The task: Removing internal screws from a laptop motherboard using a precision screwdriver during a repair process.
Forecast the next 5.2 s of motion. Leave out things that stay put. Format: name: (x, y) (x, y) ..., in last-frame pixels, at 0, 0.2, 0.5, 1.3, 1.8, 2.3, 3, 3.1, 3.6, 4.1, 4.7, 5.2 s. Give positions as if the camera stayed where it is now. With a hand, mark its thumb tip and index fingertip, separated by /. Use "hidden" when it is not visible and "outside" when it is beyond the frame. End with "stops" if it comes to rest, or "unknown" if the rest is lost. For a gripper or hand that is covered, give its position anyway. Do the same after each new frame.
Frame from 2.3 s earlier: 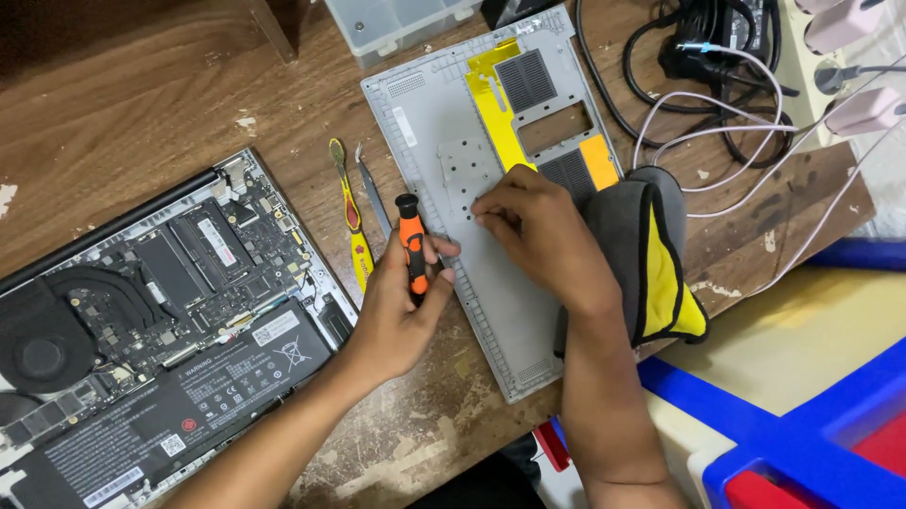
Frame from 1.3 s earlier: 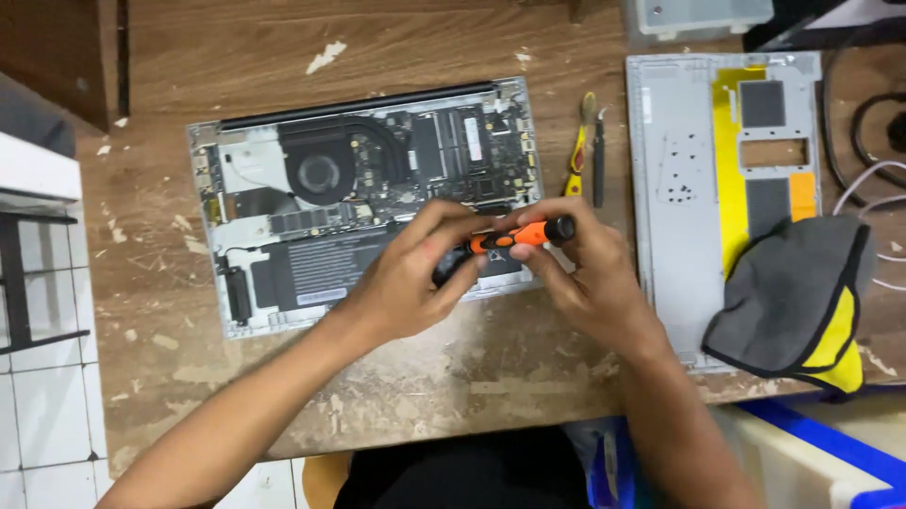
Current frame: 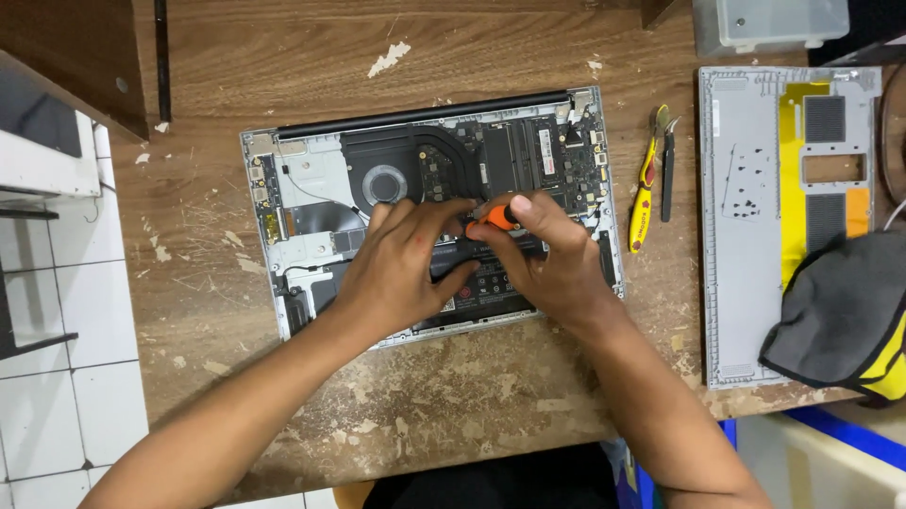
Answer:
orange and black precision screwdriver: (495, 216) (493, 218) (478, 224) (459, 244) (473, 236) (471, 254) (479, 246) (479, 240) (487, 221) (482, 228) (487, 218) (487, 226)
left hand: (464, 272)/(471, 206) (468, 271)/(472, 210) (469, 270)/(471, 211) (468, 279)/(471, 209) (468, 274)/(479, 207) (469, 277)/(477, 218) (471, 278)/(473, 236) (469, 275)/(477, 226) (474, 270)/(477, 201) (470, 270)/(475, 202) (452, 256)/(459, 204) (460, 251)/(457, 215)
right hand: (480, 227)/(516, 194) (471, 232)/(505, 202) (460, 240)/(488, 216) (450, 249)/(455, 228) (474, 249)/(486, 218) (468, 263)/(479, 247) (464, 258)/(487, 231) (466, 252)/(493, 225) (477, 243)/(503, 199) (470, 250)/(495, 208) (483, 236)/(506, 198) (476, 241)/(498, 204)

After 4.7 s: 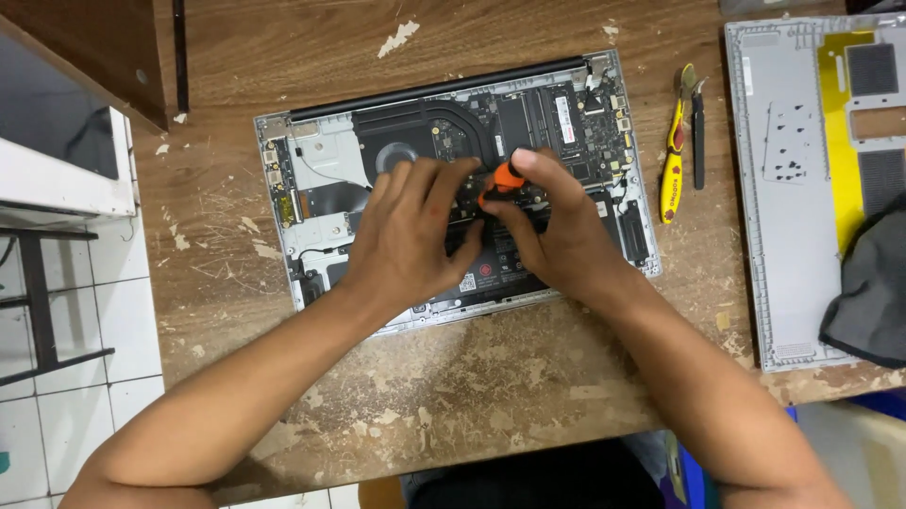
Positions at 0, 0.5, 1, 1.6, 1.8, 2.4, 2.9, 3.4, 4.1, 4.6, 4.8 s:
left hand: (468, 228)/(471, 167) (475, 220)/(471, 181) (475, 226)/(470, 161) (480, 229)/(470, 153) (506, 249)/(504, 160) (498, 270)/(487, 172) (505, 269)/(491, 174) (503, 258)/(494, 176) (494, 249)/(490, 163) (489, 250)/(492, 164) (470, 225)/(479, 146)
right hand: (499, 203)/(521, 153) (491, 205)/(512, 155) (494, 208)/(515, 163) (487, 213)/(514, 164) (505, 209)/(529, 165) (500, 207)/(526, 155) (508, 209)/(543, 156) (510, 204)/(541, 159) (492, 205)/(496, 163) (492, 209)/(498, 169) (493, 209)/(498, 158)

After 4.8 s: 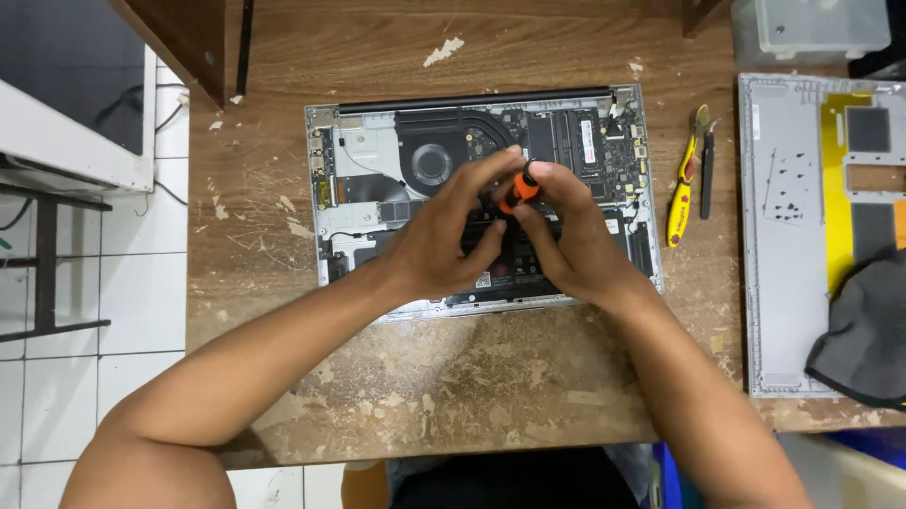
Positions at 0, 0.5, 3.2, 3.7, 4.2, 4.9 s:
left hand: (497, 223)/(517, 150) (530, 184)/(549, 146) (541, 199)/(564, 169) (543, 200)/(565, 174) (535, 200)/(555, 177) (527, 203)/(564, 164)
right hand: (519, 211)/(532, 163) (515, 208)/(553, 127) unknown

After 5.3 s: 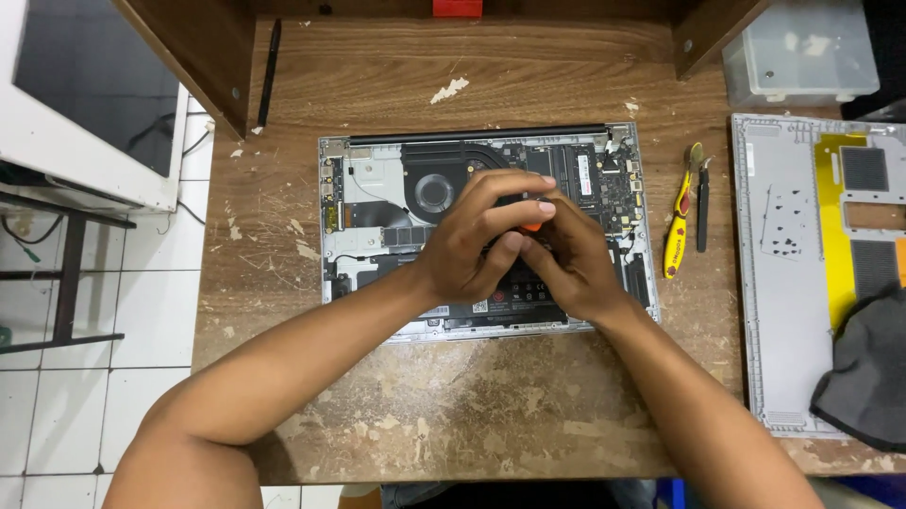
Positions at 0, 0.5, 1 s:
left hand: (513, 239)/(552, 207) (510, 225)/(547, 191) (485, 181)/(496, 134)
right hand: (527, 234)/(517, 220) (512, 239)/(503, 215) (498, 234)/(497, 228)

